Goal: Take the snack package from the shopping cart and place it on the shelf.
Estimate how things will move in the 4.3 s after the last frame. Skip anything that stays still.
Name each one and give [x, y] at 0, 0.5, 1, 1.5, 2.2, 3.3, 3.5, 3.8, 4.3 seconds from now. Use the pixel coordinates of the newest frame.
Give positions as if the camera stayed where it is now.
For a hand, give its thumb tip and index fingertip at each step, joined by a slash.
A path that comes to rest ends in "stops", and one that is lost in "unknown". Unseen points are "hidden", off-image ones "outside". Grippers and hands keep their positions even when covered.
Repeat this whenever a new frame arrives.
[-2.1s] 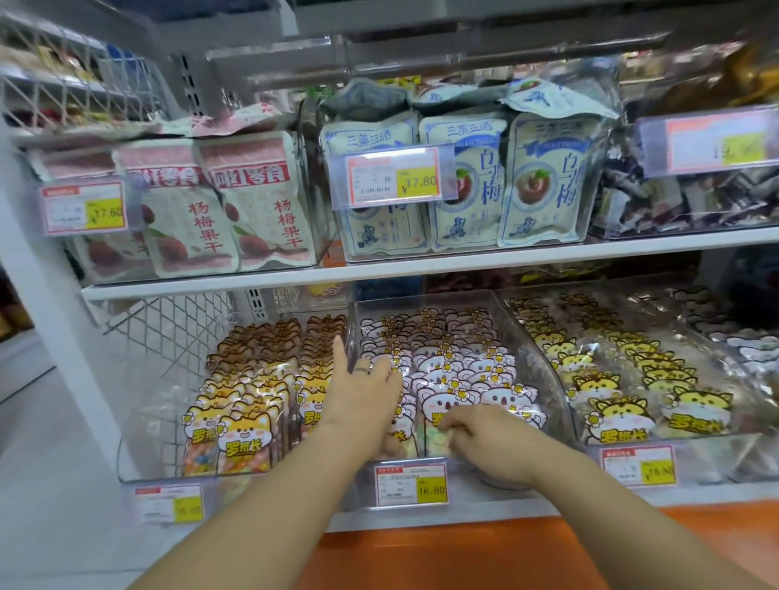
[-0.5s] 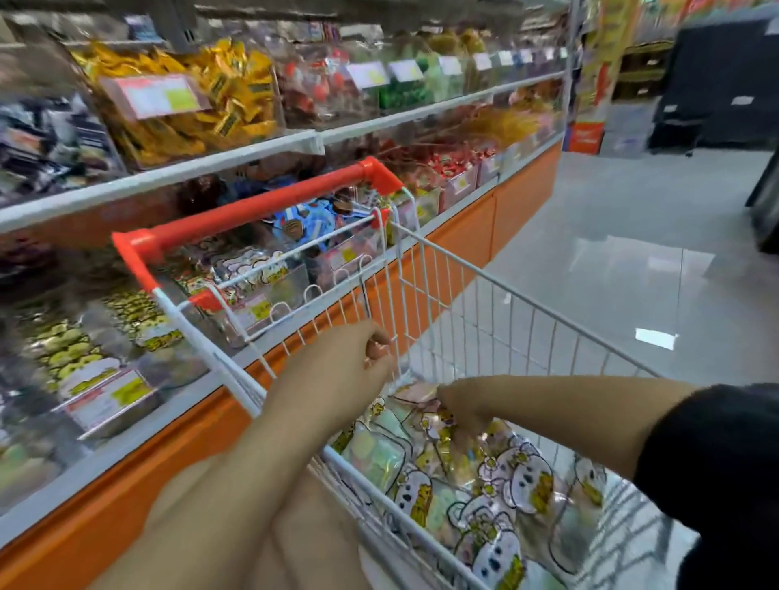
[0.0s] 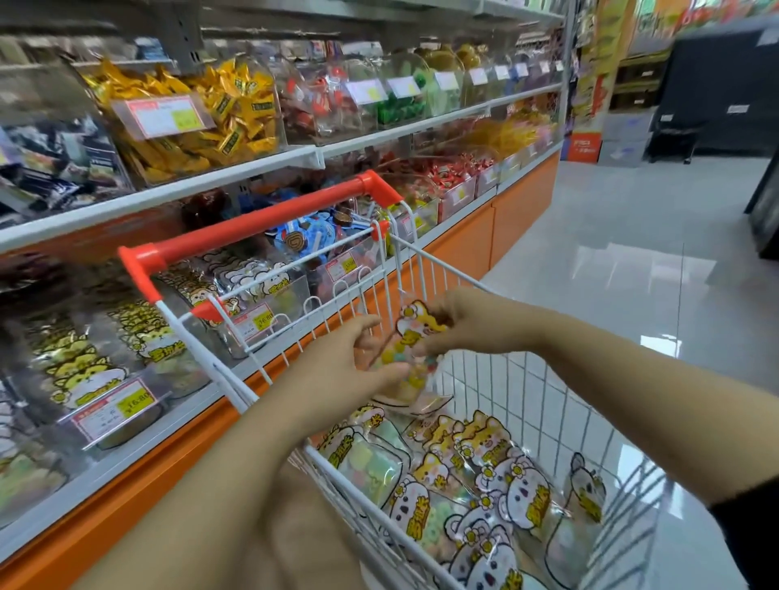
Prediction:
fox candy packet: [408, 353] [361, 315] [362, 318] [316, 301] [316, 300] outside outside outside outside
bunch of fox candy packets: [456, 444] [452, 438] [454, 457] [423, 362] [381, 303] outside outside outside outside
left hand: [412, 364]/[392, 317] [355, 327]/[348, 305] [358, 331]/[362, 325] [308, 309]/[276, 255] [341, 304]/[322, 297] outside outside outside outside
right hand: [413, 356]/[419, 350] [458, 449]/[462, 424] [447, 490]/[456, 456] [416, 332]/[438, 337] [371, 257]/[394, 244] outside outside outside outside

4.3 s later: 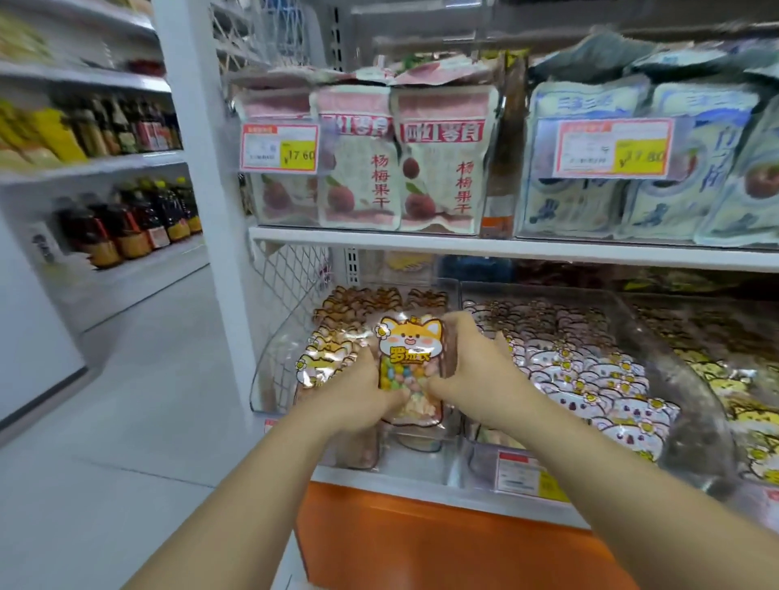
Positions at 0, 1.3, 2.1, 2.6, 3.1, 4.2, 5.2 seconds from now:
fox candy packet: [410, 369] [411, 419] [410, 419] [410, 429] [410, 429] hidden hidden
bunch of fox candy packets: [419, 366] [412, 407] [412, 405] [411, 415] [411, 415] hidden hidden
left hand: [412, 395]/[391, 361] [402, 431]/[381, 419] [362, 409]/[338, 389] [354, 418]/[323, 377] [349, 419]/[332, 377] [530, 418]/[525, 383] unknown
right hand: [421, 378]/[436, 328] [422, 384]/[399, 347] [415, 416]/[427, 363] [405, 405]/[383, 401] [425, 405]/[395, 392] [548, 448]/[521, 418] unknown

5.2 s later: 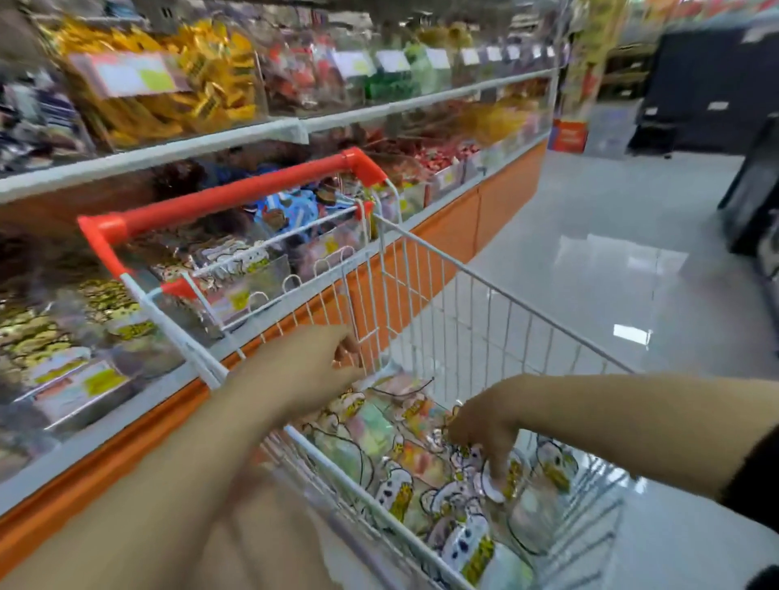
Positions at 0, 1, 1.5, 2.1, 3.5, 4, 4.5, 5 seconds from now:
bunch of koala candy packets: [502, 477] [384, 347] [369, 362] [371, 341] [305, 294] [323, 326] [302, 290] [194, 286]
koala candy packet: [543, 493] [543, 493] [494, 456] [423, 402] [377, 261] [346, 297] [369, 258] [147, 264]
left hand: [365, 369]/[356, 354] [401, 373]/[380, 304] [372, 383]/[350, 320] [381, 371]/[338, 290] [289, 243]/[305, 260] [323, 264]/[348, 282] [292, 261]/[321, 288] [202, 292]/[217, 282]
right hand: [490, 487]/[449, 433] [379, 321]/[378, 324] unknown

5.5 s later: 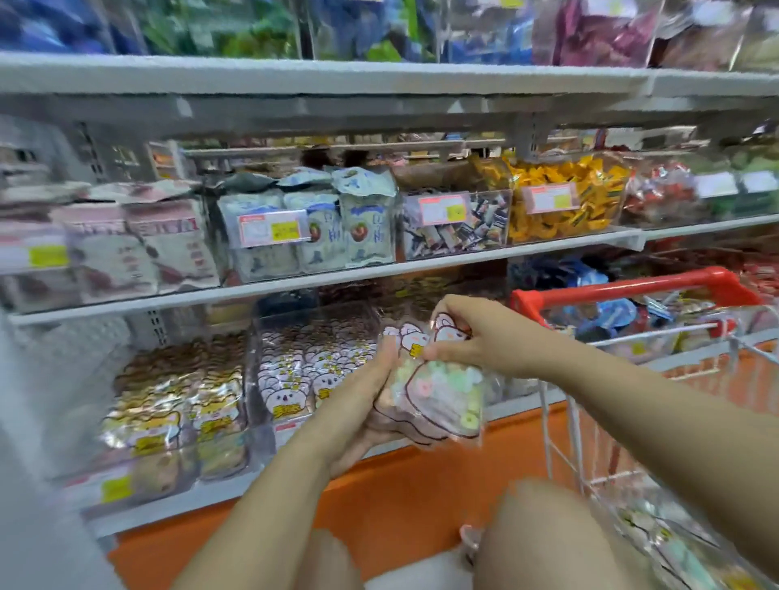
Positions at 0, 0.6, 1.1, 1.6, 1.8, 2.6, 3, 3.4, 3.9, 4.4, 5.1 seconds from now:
bunch of koala candy packets: [411, 387] [291, 343] [321, 374] [324, 374] [322, 373] [332, 406] stops
koala candy packet: [446, 383] [318, 343] [341, 379] [332, 377] [335, 375] [373, 409] stops
left hand: [402, 344]/[430, 370] [310, 365]/[300, 331] [334, 384]/[320, 361] [339, 395]/[309, 339] [338, 400]/[307, 342] [315, 415]/[322, 386] [309, 405]/[342, 371] [321, 407]/[348, 374] [320, 400]/[350, 366] [314, 405]/[316, 388] [339, 412]/[315, 398]
right hand: [417, 354]/[434, 338] [289, 341]/[307, 311] [313, 364]/[329, 344] [304, 363]/[314, 341] [327, 369]/[323, 334] [373, 396]/[364, 386] [369, 399]/[371, 386] [371, 382]/[369, 386] [371, 389]/[372, 380] [379, 376]/[377, 377] [367, 388]/[365, 379]

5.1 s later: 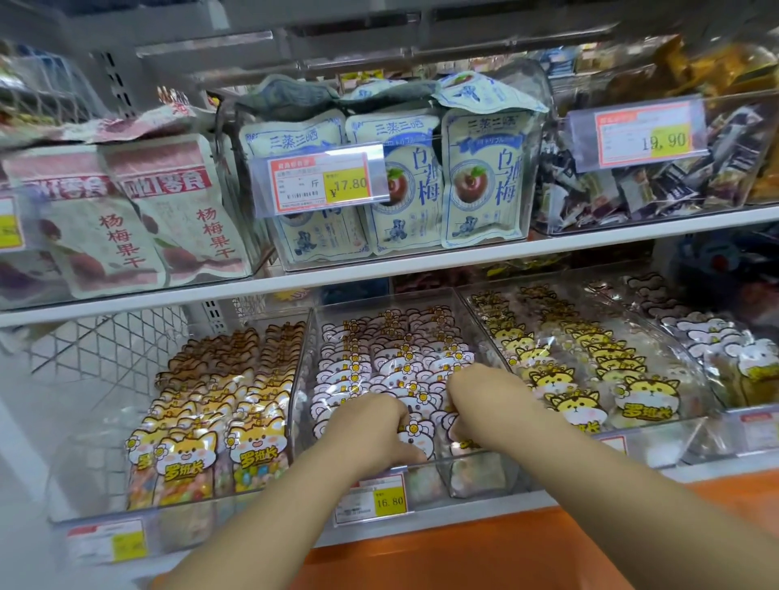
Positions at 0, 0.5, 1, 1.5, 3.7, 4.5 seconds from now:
left hand: [424, 456]/[391, 437] [427, 458]/[416, 435] [423, 432]/[426, 398] outside unknown
right hand: [466, 423]/[461, 408] [482, 406]/[466, 395] [473, 419]/[475, 386] outside unknown

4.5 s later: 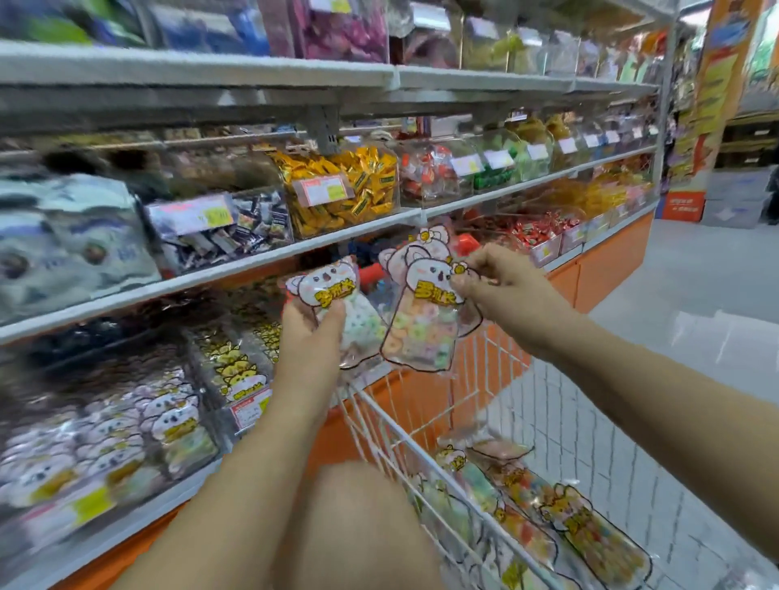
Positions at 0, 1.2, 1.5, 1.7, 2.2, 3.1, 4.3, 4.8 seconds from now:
koala candy packet: [341, 310] [33, 450] [26, 465] [20, 468] [41, 497] [34, 495] [58, 503] [58, 503]
bunch of koala candy packets: [428, 304] [102, 418] [99, 422] [89, 428] [96, 455] [120, 466] [118, 466] [123, 469]
left hand: [339, 295]/[331, 294] [54, 453]/[25, 420] [60, 476]/outside [51, 476]/outside [41, 492]/[17, 499] [83, 454]/[102, 430] [111, 445]/[104, 450] [116, 468]/[108, 463]
right hand: [450, 280]/[467, 286] [125, 382]/[122, 382] [121, 386]/[117, 387] [114, 390]/[111, 393] [100, 453]/[96, 425] [137, 456]/[138, 447] [150, 451]/[150, 451] [159, 423]/[151, 416]

